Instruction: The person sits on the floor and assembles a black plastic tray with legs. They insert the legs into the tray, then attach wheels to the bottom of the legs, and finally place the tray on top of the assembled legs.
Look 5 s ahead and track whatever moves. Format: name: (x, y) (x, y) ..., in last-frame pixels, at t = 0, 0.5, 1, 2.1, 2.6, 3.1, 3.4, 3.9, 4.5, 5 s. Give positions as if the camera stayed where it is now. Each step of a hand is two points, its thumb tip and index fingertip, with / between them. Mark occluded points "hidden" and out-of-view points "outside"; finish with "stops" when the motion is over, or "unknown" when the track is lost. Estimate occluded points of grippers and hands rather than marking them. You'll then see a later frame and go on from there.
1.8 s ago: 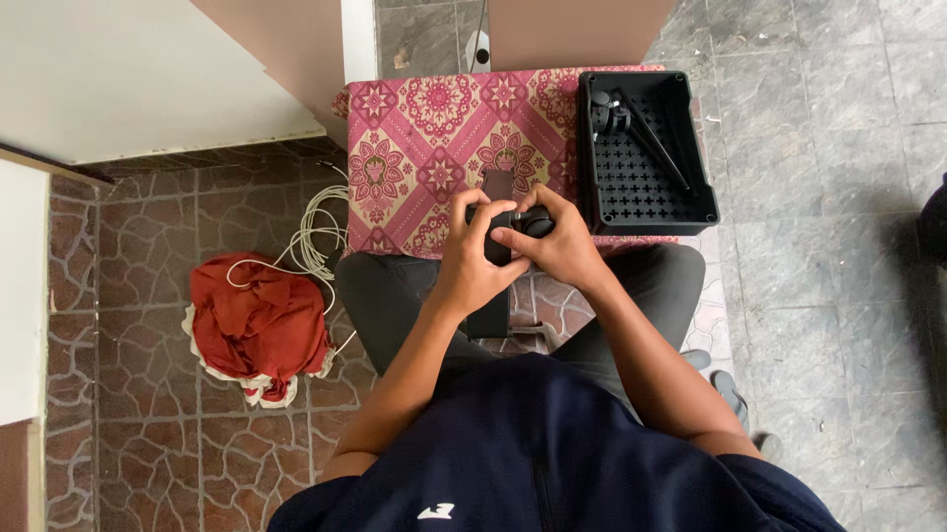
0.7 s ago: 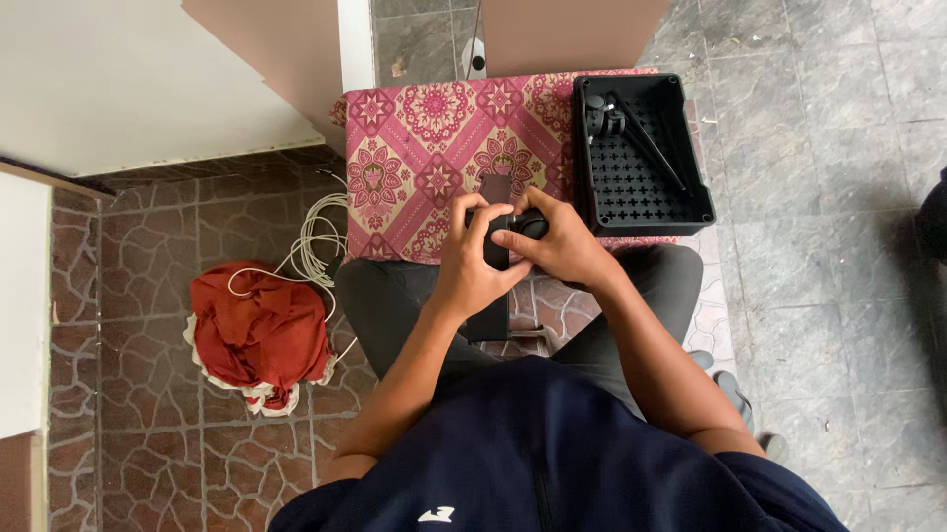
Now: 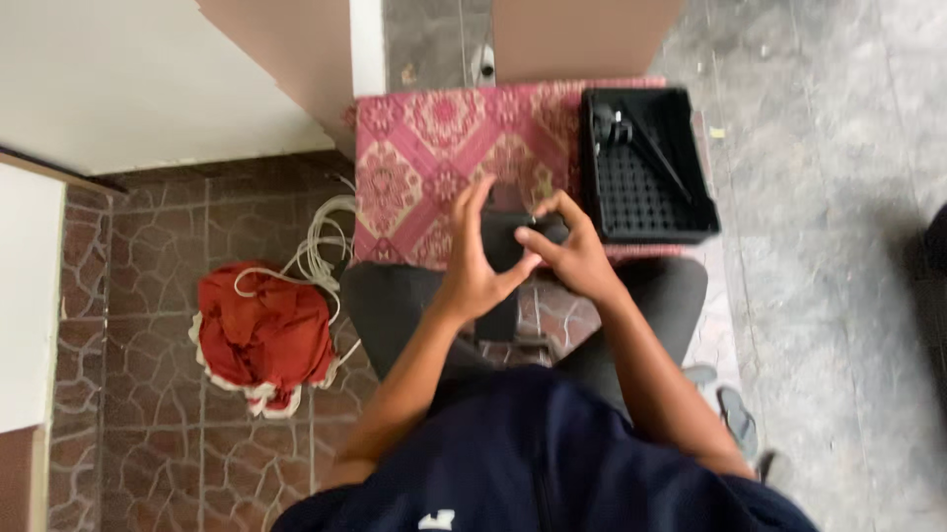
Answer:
black plastic tray: (500, 269) (491, 269) (492, 271) (485, 247) (490, 222) (488, 204) (485, 202) (488, 192) (505, 170) (499, 166)
black caster wheel: (549, 229) (539, 237) (537, 241) (530, 211) (528, 157) (528, 146) (525, 148) (528, 138) (547, 115) (542, 109)
left hand: (526, 255)/(484, 194) (505, 226)/(509, 239) (508, 233)/(511, 242) (486, 192)/(486, 215) (482, 185)/(493, 181) (480, 207)/(461, 158) (481, 207)/(461, 162) (485, 202)/(478, 168) (500, 183)/(494, 154) (494, 179)/(485, 148)
right hand: (520, 231)/(535, 219) (497, 255)/(526, 226) (500, 266)/(525, 234) (527, 221)/(532, 183) (488, 269)/(505, 207) (502, 251)/(511, 199) (499, 255)/(508, 202) (531, 235)/(532, 194) (601, 151)/(620, 114) (609, 143)/(633, 129)

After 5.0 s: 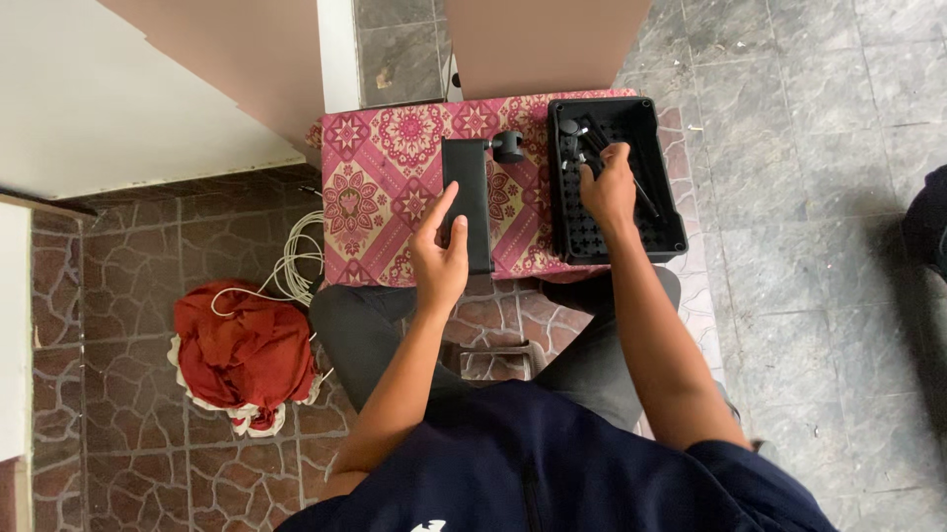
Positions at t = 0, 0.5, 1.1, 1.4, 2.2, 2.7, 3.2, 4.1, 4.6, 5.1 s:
black caster wheel: (595, 160) (525, 268) (507, 290) (506, 294) (503, 296) (502, 290) (504, 283) (513, 269) (518, 265) (492, 278)
left hand: (463, 218)/(452, 186) (450, 228)/(439, 188) (451, 226)/(442, 191) (449, 226)/(441, 190) (454, 226)/(447, 191) (463, 228)/(438, 198) (481, 239)/(471, 221) (488, 229)/(477, 205) (484, 226)/(474, 202) (482, 238)/(475, 231)
right hand: (583, 166)/(607, 152) (521, 259)/(517, 246) (503, 275)/(505, 261) (496, 282)/(501, 269) (476, 287)/(498, 271) (473, 287)/(495, 274) (476, 285)/(493, 268) (478, 282)/(505, 258) (485, 278)/(504, 243) (466, 281)/(491, 255)

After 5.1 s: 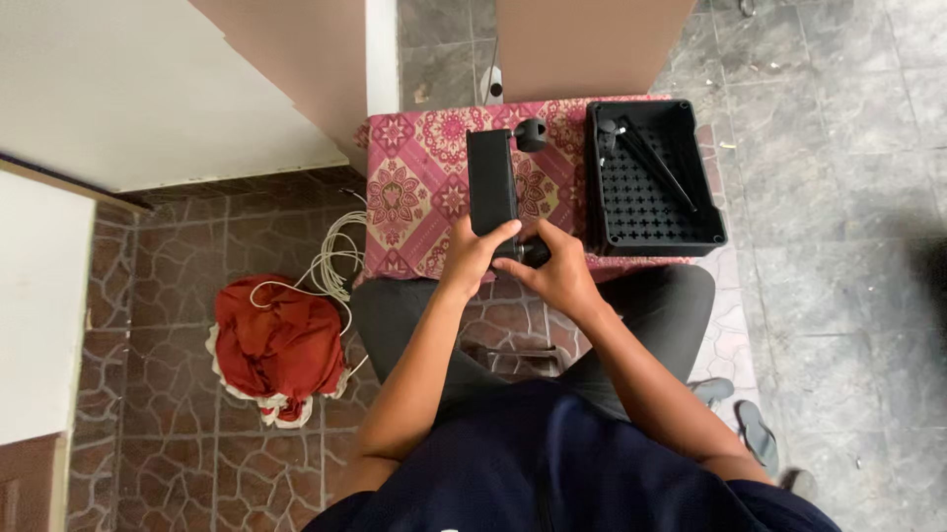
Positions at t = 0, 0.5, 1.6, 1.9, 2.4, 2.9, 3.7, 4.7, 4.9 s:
black plastic tray: (491, 189) (494, 193) (496, 190) (497, 196) (494, 204) (492, 213) (486, 242) (493, 249) (488, 256)
black caster wheel: (530, 134) (535, 140) (538, 142) (541, 149) (535, 140) (526, 117) (516, 191) (521, 243) hidden
black caster wheel: (533, 251) (534, 257) (530, 257) (529, 265) (540, 254) (528, 163) (511, 158) (528, 166) (530, 186)
left hand: (514, 228)/(507, 223) (515, 227)/(508, 219) (514, 223)/(503, 209) (513, 230)/(504, 224) (510, 278)/(508, 272) (510, 260)/(504, 247) (492, 238)/(496, 231) (471, 237)/(489, 254) (466, 208)/(483, 209)
right hand: (498, 268)/(524, 244) (499, 269)/(524, 250) (500, 268)/(525, 249) (496, 274)/(523, 253) (508, 266)/(529, 236) (513, 282)/(521, 242) (488, 345)/(510, 268) (501, 310)/(515, 254) (501, 293)/(512, 236)

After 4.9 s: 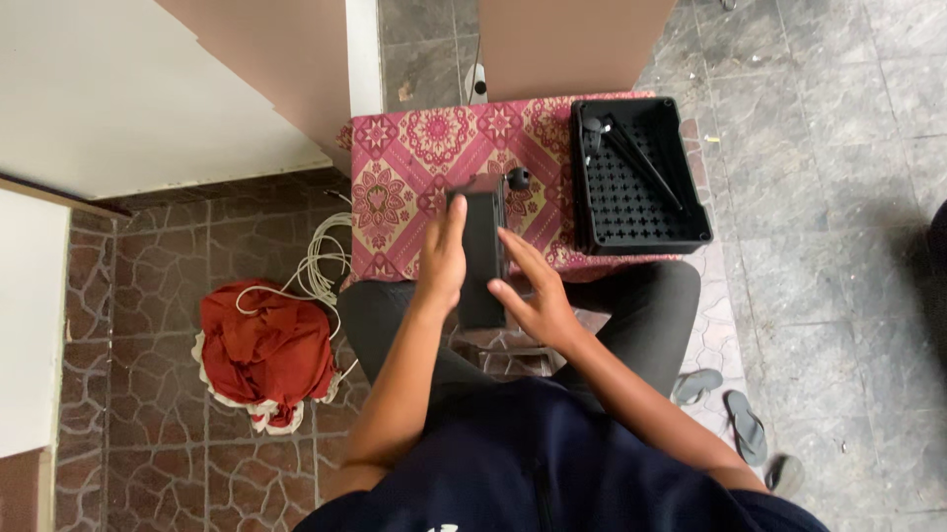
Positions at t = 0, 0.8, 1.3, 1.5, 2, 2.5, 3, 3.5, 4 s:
black plastic tray: (478, 251) (471, 223) (479, 210) (477, 201) (483, 192) (481, 198) (477, 208) stops
black caster wheel: hidden hidden hidden (519, 261) (518, 240) (519, 242) (521, 252) hidden hidden
black caster wheel: (518, 179) (507, 198) (512, 196) (518, 192) (516, 172) (517, 176) (515, 184) (513, 189) (508, 191)
black caster wheel: (592, 143) (592, 143) (592, 143) (592, 143) (592, 143) (587, 134) (560, 216) (534, 260) (529, 266)
left hand: (453, 204)/(471, 204) (482, 198)/(440, 163) (484, 186)/(452, 149) (478, 174)/(447, 140) (489, 164)/(454, 126) (487, 171)/(453, 135) (481, 183)/(449, 149) (484, 180)/(452, 145) (479, 174)/(448, 142)
right hand: (492, 288)/(501, 231) (472, 292)/(497, 223) (498, 278)/(502, 218) (526, 258)/(525, 212) (590, 160)/(594, 128) (581, 150)/(592, 123) (559, 218)/(564, 201) (516, 255)/(518, 249) (510, 271)/(514, 261)

